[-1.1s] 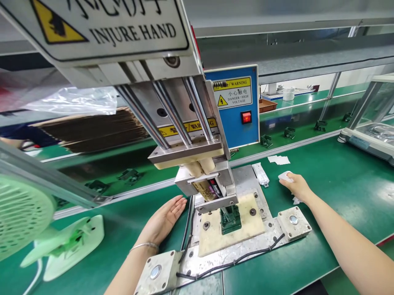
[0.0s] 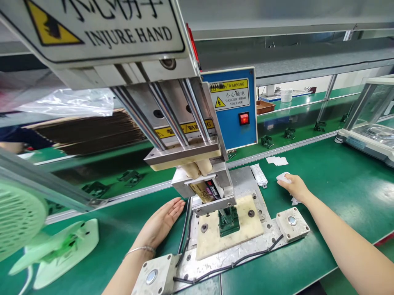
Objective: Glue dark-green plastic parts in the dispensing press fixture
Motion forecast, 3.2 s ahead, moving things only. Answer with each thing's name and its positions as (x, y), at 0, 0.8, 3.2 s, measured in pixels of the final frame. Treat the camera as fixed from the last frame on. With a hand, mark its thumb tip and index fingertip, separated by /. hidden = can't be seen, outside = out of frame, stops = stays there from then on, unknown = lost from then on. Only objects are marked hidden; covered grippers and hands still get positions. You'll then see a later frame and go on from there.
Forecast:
white wiping cloth: (283, 178) (283, 178) (293, 176)
right hand: (277, 181)/(285, 185) (276, 180)/(285, 186) (287, 184)/(296, 177)

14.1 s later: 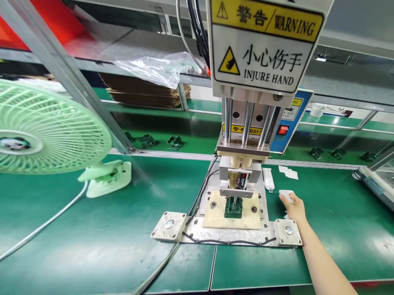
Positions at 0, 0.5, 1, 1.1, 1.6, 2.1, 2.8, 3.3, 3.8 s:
right hand: (279, 193)/(285, 203) (282, 198)/(289, 204) (281, 192)/(286, 202) (279, 192)/(285, 201) (276, 192)/(282, 201) (275, 191)/(278, 198) (279, 193)/(286, 202) (279, 193)/(290, 202) (282, 197)/(294, 204)

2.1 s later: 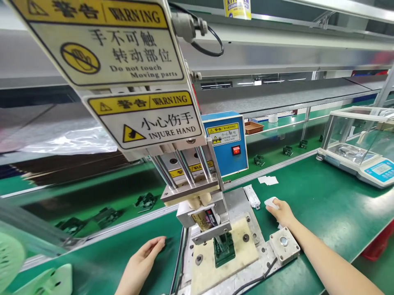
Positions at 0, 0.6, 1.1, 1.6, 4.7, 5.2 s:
dark-green plastic part: (146, 201) (146, 201) (146, 201) (146, 201) (165, 200) (211, 293)
white wiping cloth: (272, 203) (275, 203) (275, 204) (280, 203) hidden (277, 198)
left hand: (166, 238)/(165, 238) (170, 238)/(169, 239) (173, 238)/(170, 239) (172, 241)/(170, 240) (171, 197)/(162, 193) outside/(215, 265)
right hand: (265, 205)/(270, 210) (269, 205)/(279, 211) (267, 206)/(281, 209) (272, 207)/(286, 209) unknown

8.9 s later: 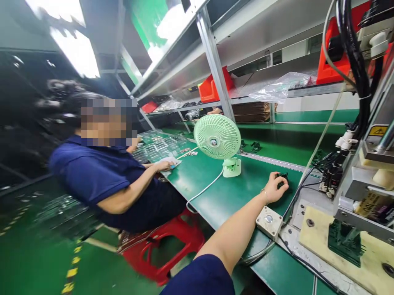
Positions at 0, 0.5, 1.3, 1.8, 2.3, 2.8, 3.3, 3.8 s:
left hand: (288, 187)/(286, 185) (288, 185)/(284, 172) stops

